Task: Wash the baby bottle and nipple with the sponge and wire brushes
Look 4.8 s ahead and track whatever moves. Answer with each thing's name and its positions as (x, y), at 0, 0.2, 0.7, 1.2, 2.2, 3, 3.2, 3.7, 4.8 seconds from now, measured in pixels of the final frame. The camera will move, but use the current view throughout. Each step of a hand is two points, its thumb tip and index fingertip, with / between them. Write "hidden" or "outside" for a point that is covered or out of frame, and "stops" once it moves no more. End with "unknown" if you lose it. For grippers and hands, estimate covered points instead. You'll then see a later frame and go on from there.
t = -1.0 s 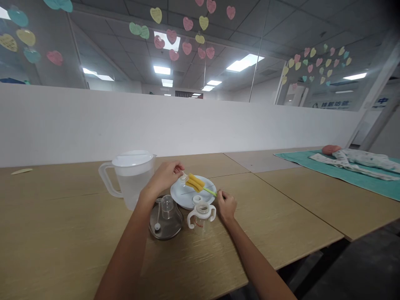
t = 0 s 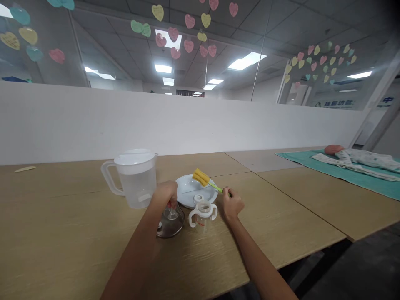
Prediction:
yellow sponge brush with green handle: (208, 182) (207, 182) (208, 181) (217, 180) (212, 183) (205, 187) stops
white screw collar ring: (198, 197) (198, 197) (200, 198) (201, 184) (206, 173) (186, 179) (179, 187) (173, 207) (172, 217)
left hand: (173, 211)/(173, 205) (178, 203)/(176, 202) (196, 201)/(200, 198) (201, 191)/(198, 189) (207, 175)/(204, 177) (187, 180)/(183, 182) (182, 187)/(177, 188) (181, 208)/(174, 204) (178, 212)/(174, 203)

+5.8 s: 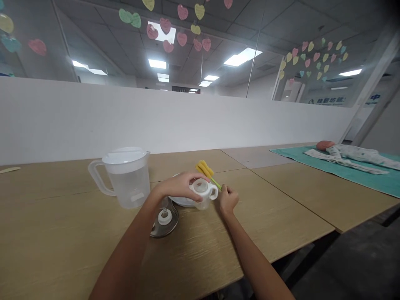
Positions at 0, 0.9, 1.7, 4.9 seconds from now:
yellow sponge brush with green handle: (208, 178) (204, 182) (202, 189) (209, 197)
baby bottle with white handles: (202, 194) (180, 175) (189, 186) (197, 222)
left hand: (202, 200)/(209, 183) (184, 178)/(190, 168) (192, 188)/(199, 180) (164, 195)/(164, 193)

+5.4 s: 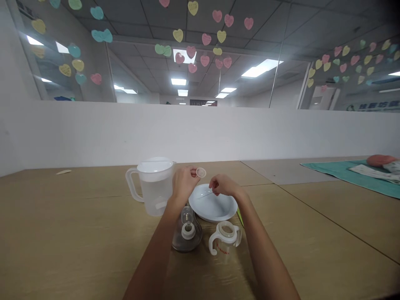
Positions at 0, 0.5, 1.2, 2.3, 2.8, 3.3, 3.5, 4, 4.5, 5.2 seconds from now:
clear straw with disc and white weight: (196, 177) (203, 171) (201, 171) (203, 181) (207, 181) (211, 182) (211, 179) (209, 181) (211, 181) (206, 179)
thin wire brush: (207, 194) (207, 188) (213, 209) (233, 157) (237, 160) (229, 158) (225, 163) (213, 173) (214, 167) (210, 166)
left hand: (197, 176)/(199, 172) (206, 164)/(207, 164) (203, 166)/(207, 169) (206, 173)/(209, 172) (211, 175)/(213, 174) (215, 175)/(218, 174) (217, 176)/(219, 173) (217, 174)/(219, 173) (217, 173)/(219, 172) (213, 172)/(214, 172)
right hand: (218, 192)/(211, 191) (208, 186)/(204, 187) (206, 212)/(210, 209) (211, 165)/(211, 166) (214, 168)/(214, 170) (240, 145)/(227, 153) (243, 145)/(234, 161) (214, 157)/(213, 170) (217, 159)/(212, 160) (212, 161)/(209, 164)

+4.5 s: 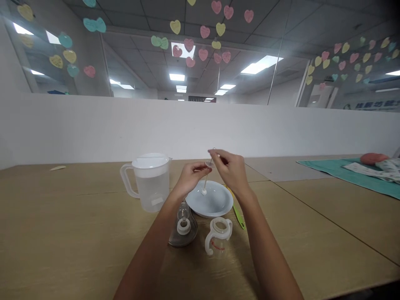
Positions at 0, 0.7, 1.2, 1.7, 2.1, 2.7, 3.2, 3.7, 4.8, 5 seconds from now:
clear straw with disc and white weight: (206, 178) (201, 176) (203, 175) (204, 175) (205, 176) (205, 174) (202, 177) (207, 179) (208, 202) (209, 194)
thin wire brush: (209, 163) (202, 162) (208, 160) (209, 159) (212, 161) (221, 156) (217, 150) (274, 154) (216, 191) (215, 198)
left hand: (212, 169)/(214, 168) (208, 168)/(210, 168) (210, 170)/(210, 166) (208, 169)/(210, 165) (212, 171)/(213, 171) (215, 168)/(217, 169) (212, 168)/(214, 169) (214, 172)/(217, 178) (206, 202)/(211, 203) (208, 193)/(211, 196)

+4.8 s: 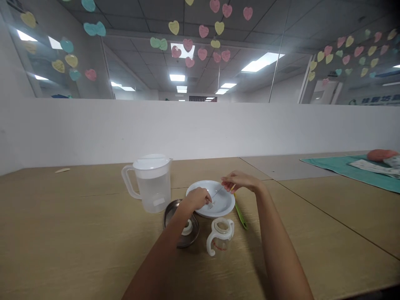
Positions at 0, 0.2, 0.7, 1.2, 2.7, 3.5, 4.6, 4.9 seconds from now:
white screw collar ring: (187, 227) (187, 227) (187, 227) (187, 227) (193, 193) (204, 170) (214, 171) (216, 171)
clear silicone nipple: (185, 223) (185, 223) (185, 223) (185, 223) (193, 190) (204, 165) (214, 165) (216, 165)
clear straw with disc and white weight: (209, 202) (210, 194) (209, 179) (219, 199) (223, 230) stops
thin wire brush: (217, 191) (212, 200) stops
left hand: (207, 202)/(212, 203) (209, 194)/(212, 196) (212, 173)/(216, 172) (214, 211)/(212, 211) (191, 188)/(195, 189) (203, 158)/(204, 164) (211, 165)/(208, 171) (219, 169)/(220, 155)
right hand: (219, 179)/(224, 187) (220, 181)/(224, 185) (212, 171)/(210, 173) (220, 197)/(220, 190) (208, 215)/(210, 202) (196, 171)/(194, 164) (202, 171)/(201, 170) (213, 170)/(216, 176)

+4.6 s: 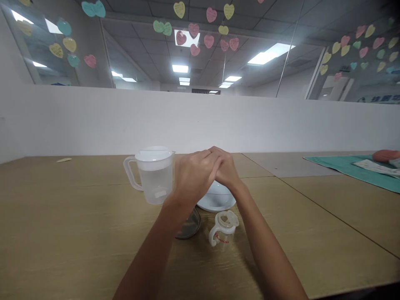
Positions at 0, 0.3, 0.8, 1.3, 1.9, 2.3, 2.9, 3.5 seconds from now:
white screw collar ring: (222, 164) (224, 164) (252, 171) (247, 197) (233, 204) (236, 214) (224, 217) (223, 217)
clear silicone nipple: (221, 158) (224, 158) (252, 161) (246, 188) (234, 196) (237, 206) (223, 208) (223, 210)
left hand: (218, 158)/(213, 165) (225, 163)/(226, 148) (233, 210)/(231, 201) (224, 217)/(223, 213) (221, 209)/(218, 213) (213, 213)/(214, 201) (216, 221)/(216, 210) (218, 227)/(220, 212)
right hand: (207, 164)/(206, 163) (218, 164)/(220, 170) (240, 161)/(251, 169) (237, 190)/(237, 187) (235, 195)/(234, 197) (239, 205)/(240, 203) (226, 215)/(219, 211) (222, 224)/(221, 209)

